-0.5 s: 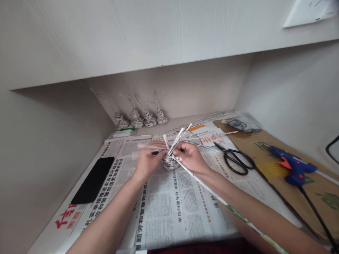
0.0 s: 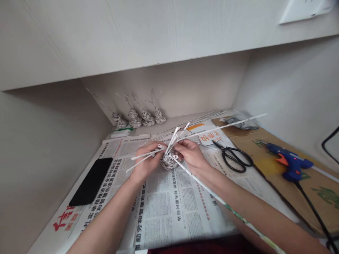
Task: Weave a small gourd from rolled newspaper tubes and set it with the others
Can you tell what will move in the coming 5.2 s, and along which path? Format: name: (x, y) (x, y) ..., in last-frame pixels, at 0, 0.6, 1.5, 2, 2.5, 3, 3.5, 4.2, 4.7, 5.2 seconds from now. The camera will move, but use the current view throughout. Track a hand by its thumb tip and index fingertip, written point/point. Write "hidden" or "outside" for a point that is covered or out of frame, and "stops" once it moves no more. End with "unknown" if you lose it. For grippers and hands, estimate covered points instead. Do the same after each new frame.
left hand: (164, 149)/(167, 149) (162, 149)/(165, 149) (164, 153)/(165, 153) (162, 152)/(164, 150) (166, 153)/(166, 153) (168, 157)/(169, 156) (168, 154)/(169, 153) (165, 151)/(167, 149) (166, 152)/(169, 152) (167, 153)/(169, 151)
right hand: (171, 144)/(174, 146) (169, 150)/(168, 149) (171, 146)/(170, 149) (171, 145)/(170, 148) (168, 151)/(171, 146) (170, 154)/(172, 153) (170, 148)/(173, 148) (170, 147)/(172, 148) (171, 148)/(173, 157) (171, 150)/(173, 160)

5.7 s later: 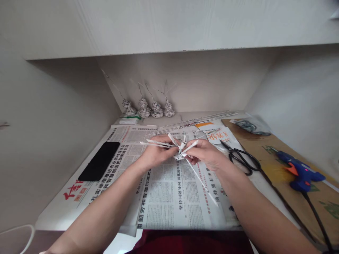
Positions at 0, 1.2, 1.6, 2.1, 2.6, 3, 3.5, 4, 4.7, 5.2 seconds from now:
left hand: (179, 148)/(183, 146) (180, 147)/(181, 145) (181, 148)/(183, 147) (180, 146)/(181, 145) (179, 145)/(181, 145) (178, 143)/(179, 143) (178, 145)/(180, 144) (177, 144)/(178, 143) (176, 142)/(178, 142) (178, 145)/(180, 145)
right hand: (183, 151)/(186, 154) (183, 150)/(183, 149) (187, 153)/(184, 152) (184, 150)/(183, 150) (186, 150)/(183, 150) (186, 149)/(179, 152) (181, 157)/(180, 153) (182, 154)/(180, 155) (181, 152)/(179, 151) (182, 145)/(181, 145)

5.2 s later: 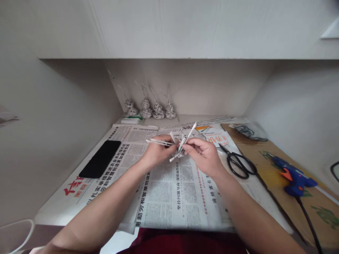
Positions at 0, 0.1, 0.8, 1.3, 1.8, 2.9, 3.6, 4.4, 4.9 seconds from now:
right hand: (183, 147)/(182, 147) (184, 145)/(183, 147) (182, 150)/(186, 149) (185, 154)/(183, 150) (177, 156)/(174, 149) (179, 146)/(184, 154) (180, 153)/(179, 150) (181, 149)/(182, 147) (181, 148)/(184, 148)

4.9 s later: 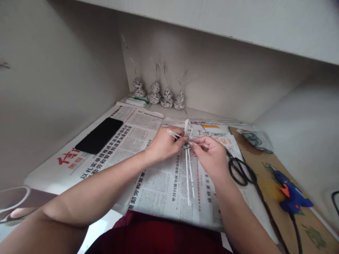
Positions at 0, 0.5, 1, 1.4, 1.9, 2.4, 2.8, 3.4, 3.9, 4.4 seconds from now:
right hand: (190, 142)/(191, 143) (185, 150)/(182, 143) (188, 144)/(187, 145) (186, 146)/(185, 143) (189, 145)/(184, 144) (193, 142)/(187, 140) (190, 146)/(186, 141) (186, 148)/(183, 144) (188, 147)/(186, 144) (196, 142)/(193, 144)

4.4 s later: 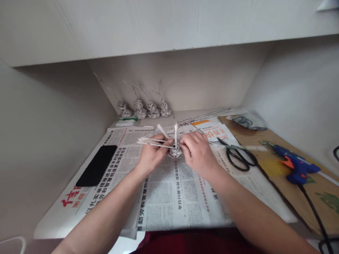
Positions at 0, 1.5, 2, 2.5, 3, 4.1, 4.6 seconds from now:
woven newspaper gourd with protruding tubes: (175, 150) (175, 156) (172, 157) (174, 156) (175, 156) stops
left hand: (173, 140)/(172, 145) (172, 146)/(173, 144) (170, 145)/(172, 145) (170, 145)/(172, 142) (170, 146)/(173, 145) (176, 152)/(180, 151) (174, 149)/(176, 148)
right hand: (183, 144)/(181, 147) (179, 144)/(180, 147) (175, 147)/(173, 149) (175, 140)/(178, 140) (177, 138)/(179, 137) (178, 140)/(180, 143) (179, 138)/(176, 141)

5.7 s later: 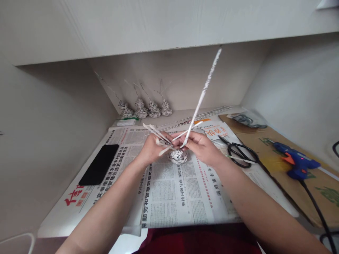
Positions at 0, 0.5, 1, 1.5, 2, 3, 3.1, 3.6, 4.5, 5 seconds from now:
left hand: (181, 148)/(176, 144) (174, 141)/(173, 140) (173, 140)/(173, 139) (172, 140)/(173, 139) (173, 140)/(173, 140) (171, 141)/(174, 139) (169, 141)/(172, 139) (171, 142)/(172, 140) (179, 147)/(178, 145) (182, 149)/(182, 146)
right hand: (181, 138)/(173, 136) (181, 138)/(179, 140) (184, 134)/(185, 136) (190, 126)/(190, 136) (178, 141)/(175, 138) (179, 136)/(180, 140) (176, 139)/(178, 139) (178, 144)/(175, 144) (181, 137)/(182, 140) (180, 138)/(182, 138)

